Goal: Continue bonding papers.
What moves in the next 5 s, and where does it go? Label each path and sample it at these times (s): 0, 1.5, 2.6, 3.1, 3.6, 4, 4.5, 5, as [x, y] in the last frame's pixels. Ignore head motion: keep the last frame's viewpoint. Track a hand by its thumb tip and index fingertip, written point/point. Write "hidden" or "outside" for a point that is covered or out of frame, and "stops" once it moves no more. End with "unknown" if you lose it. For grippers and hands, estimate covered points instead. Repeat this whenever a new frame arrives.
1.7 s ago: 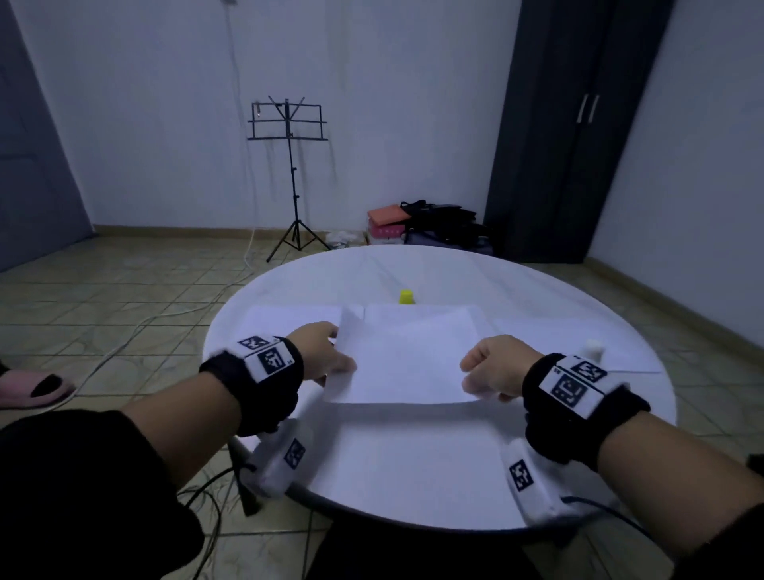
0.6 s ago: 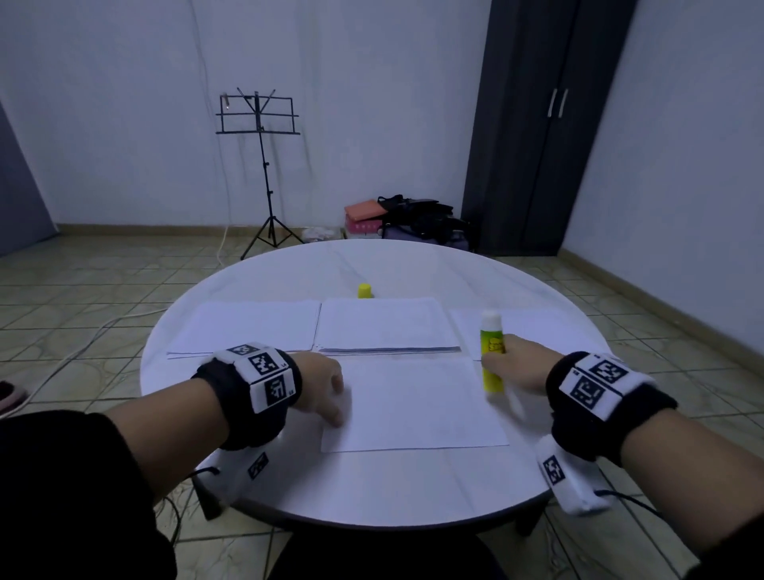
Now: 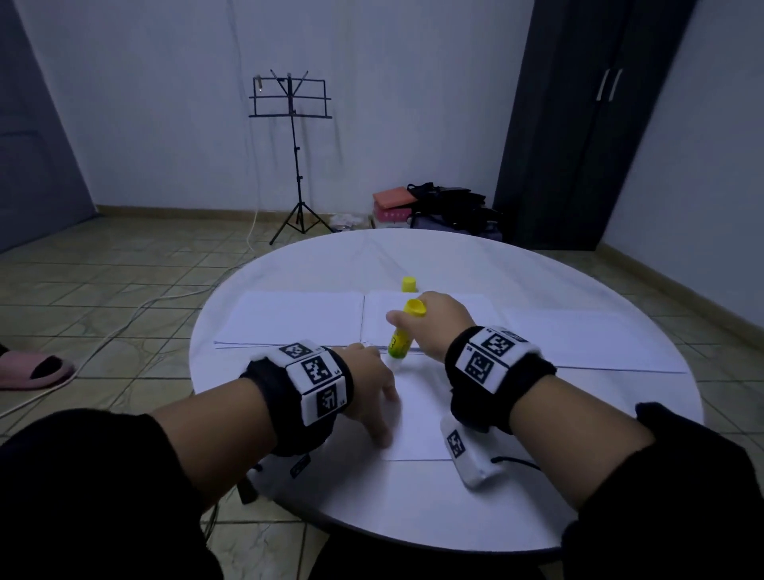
yellow glue stick: [405, 331] [399, 365] [543, 356] [586, 406] [583, 371] [580, 381] stops
left hand: [392, 448]/[395, 393] [391, 443]/[375, 366] [398, 454]/[414, 376] [399, 452]/[413, 376] [398, 449]/[411, 374] [426, 401]/[421, 370] [528, 328]/[510, 295] [522, 333]/[510, 322]
right hand: [391, 313]/[414, 335] [379, 360]/[415, 364] [525, 349]/[547, 358] [575, 403]/[590, 403] [573, 391]/[569, 369] [596, 406]/[572, 383] unknown

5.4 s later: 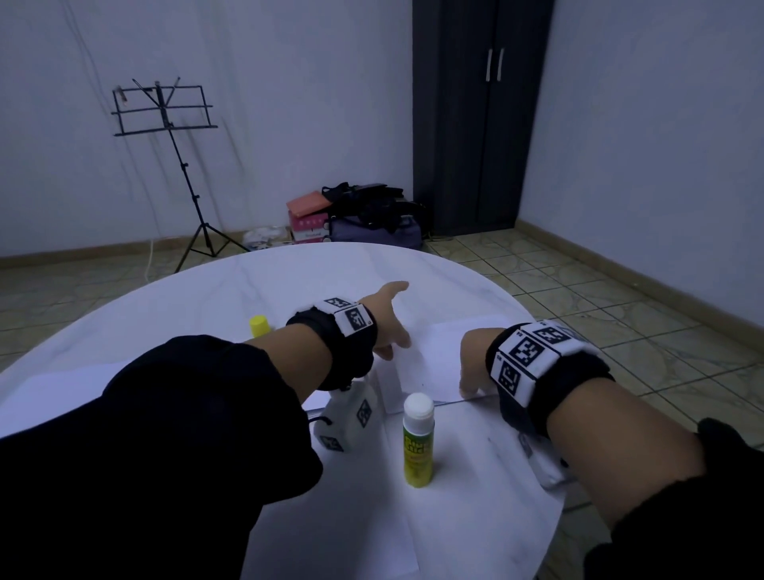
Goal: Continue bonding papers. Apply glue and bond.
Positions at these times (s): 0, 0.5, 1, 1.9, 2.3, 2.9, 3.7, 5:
white paper sheet: [442, 358] [446, 355] [443, 346] [252, 344] [120, 485] [214, 553] [228, 568] [235, 565]
left hand: [408, 340]/[404, 283] [417, 362]/[419, 358] [405, 369]/[413, 359] [204, 375]/[221, 316] [72, 499]/[107, 423] [159, 556]/[185, 527] [168, 565]/[181, 549] [175, 565]/[187, 546]
right hand: [457, 396]/[481, 377] [444, 423]/[477, 387] [466, 373]/[466, 355] [418, 326]/[419, 335] [329, 454]/[347, 412] [383, 526]/[401, 524] [391, 532]/[408, 529] [408, 543]/[410, 540]

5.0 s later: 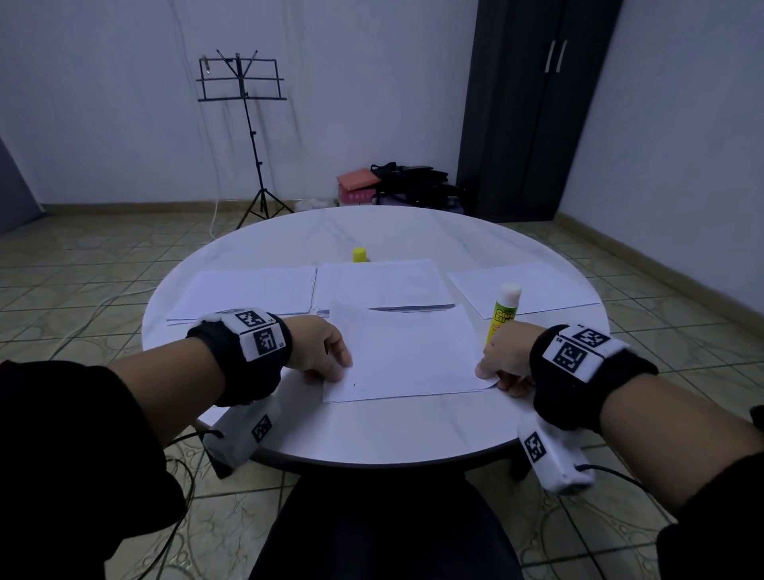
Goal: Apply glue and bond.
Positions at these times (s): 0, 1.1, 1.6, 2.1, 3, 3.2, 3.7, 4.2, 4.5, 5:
white paper sheet: [406, 352] [383, 361] [383, 361] [383, 361] [383, 361] [383, 361] [383, 361] [364, 317] [370, 275] [372, 285]
left hand: [340, 375]/[348, 365] [457, 382]/[432, 344] [333, 396]/[343, 330] [298, 406]/[320, 330] [289, 416]/[309, 331] [291, 410]/[307, 315] [303, 355]/[307, 300] [283, 326]/[302, 302] [311, 289]/[318, 270] [334, 297]/[331, 280]
right hand: [493, 379]/[498, 371] [477, 370]/[482, 360] [475, 369]/[481, 363] [417, 363]/[431, 362] [468, 403]/[435, 345] [470, 404]/[427, 342] [467, 409]/[427, 355] [414, 339]/[430, 339] [427, 289]/[430, 291] [416, 293]/[425, 286]

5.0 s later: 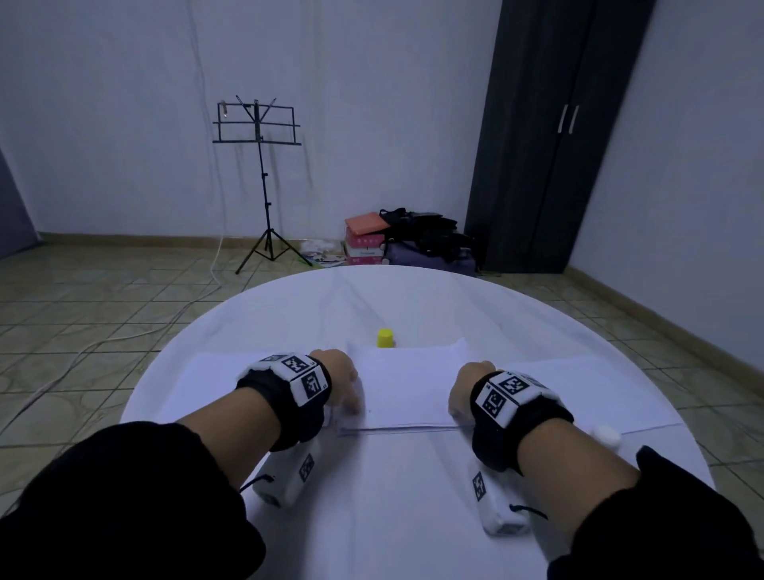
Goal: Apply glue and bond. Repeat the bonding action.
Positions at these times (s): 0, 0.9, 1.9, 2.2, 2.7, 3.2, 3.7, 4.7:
yellow glue stick: [605, 439] [605, 439] [605, 439] [605, 439] [605, 439] [605, 439] [605, 439] [592, 466]
white paper sheet: [221, 380] [221, 380] [237, 385] [238, 387] [242, 386] [237, 387] [278, 389] [444, 528]
left hand: [360, 402]/[354, 374] [201, 404]/[199, 362] [206, 382]/[194, 388] [200, 379]/[200, 381] [198, 386]/[197, 385] [192, 393]/[193, 391] [225, 394]/[215, 398] [378, 573]/[392, 494]
right hand: [460, 402]/[468, 388] [291, 418]/[294, 421] [273, 435]/[288, 430] [277, 423]/[277, 397] [224, 449]/[219, 442] [280, 421]/[278, 403] [334, 394]/[322, 383] [574, 506]/[612, 483]

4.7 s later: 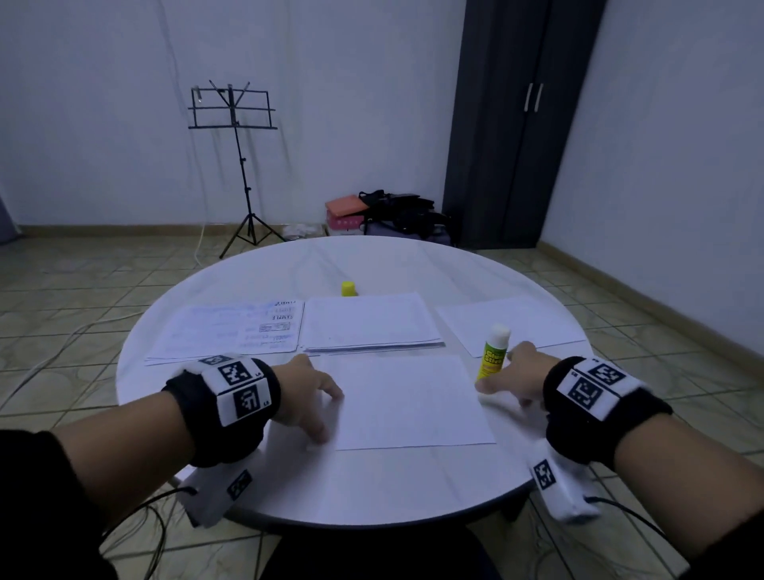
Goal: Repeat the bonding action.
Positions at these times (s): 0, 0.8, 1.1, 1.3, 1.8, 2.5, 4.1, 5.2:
yellow glue stick: [492, 358] [335, 330] [349, 338] [406, 335] [350, 340] [442, 395] [496, 361] [497, 357]
left hand: [329, 438]/[343, 393] [337, 445]/[344, 399] [336, 446]/[344, 396] [334, 446]/[341, 394] [330, 452]/[324, 364] [330, 464]/[347, 382] [342, 435]/[371, 387] [452, 319]/[448, 309]
right hand: [478, 386]/[509, 371] [327, 330]/[343, 330] [340, 332]/[357, 330] [402, 329]/[418, 327] [339, 333]/[360, 345] [430, 393]/[443, 389] [490, 386]/[491, 362] [509, 359]/[527, 347]

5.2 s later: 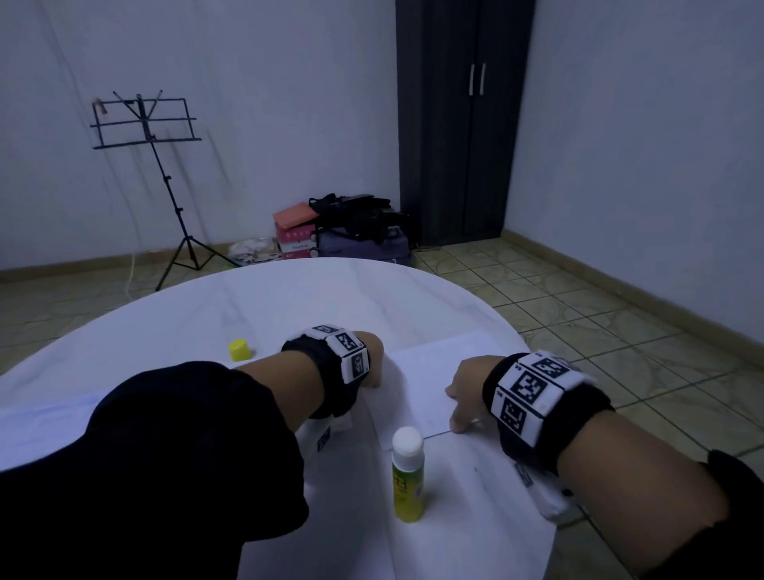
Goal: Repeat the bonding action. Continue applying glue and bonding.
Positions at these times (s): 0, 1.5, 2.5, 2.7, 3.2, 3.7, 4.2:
white paper sheet: [436, 380] [435, 367] [327, 310] [231, 377] outside outside outside
left hand: [372, 379]/[363, 370] [377, 384]/[382, 380] [254, 353]/[252, 326] [163, 429]/[157, 410] outside outside outside
right hand: [448, 429]/[471, 408] [461, 402]/[468, 387] [435, 318]/[444, 252] [363, 400]/[369, 358] outside/[398, 541] outside outside

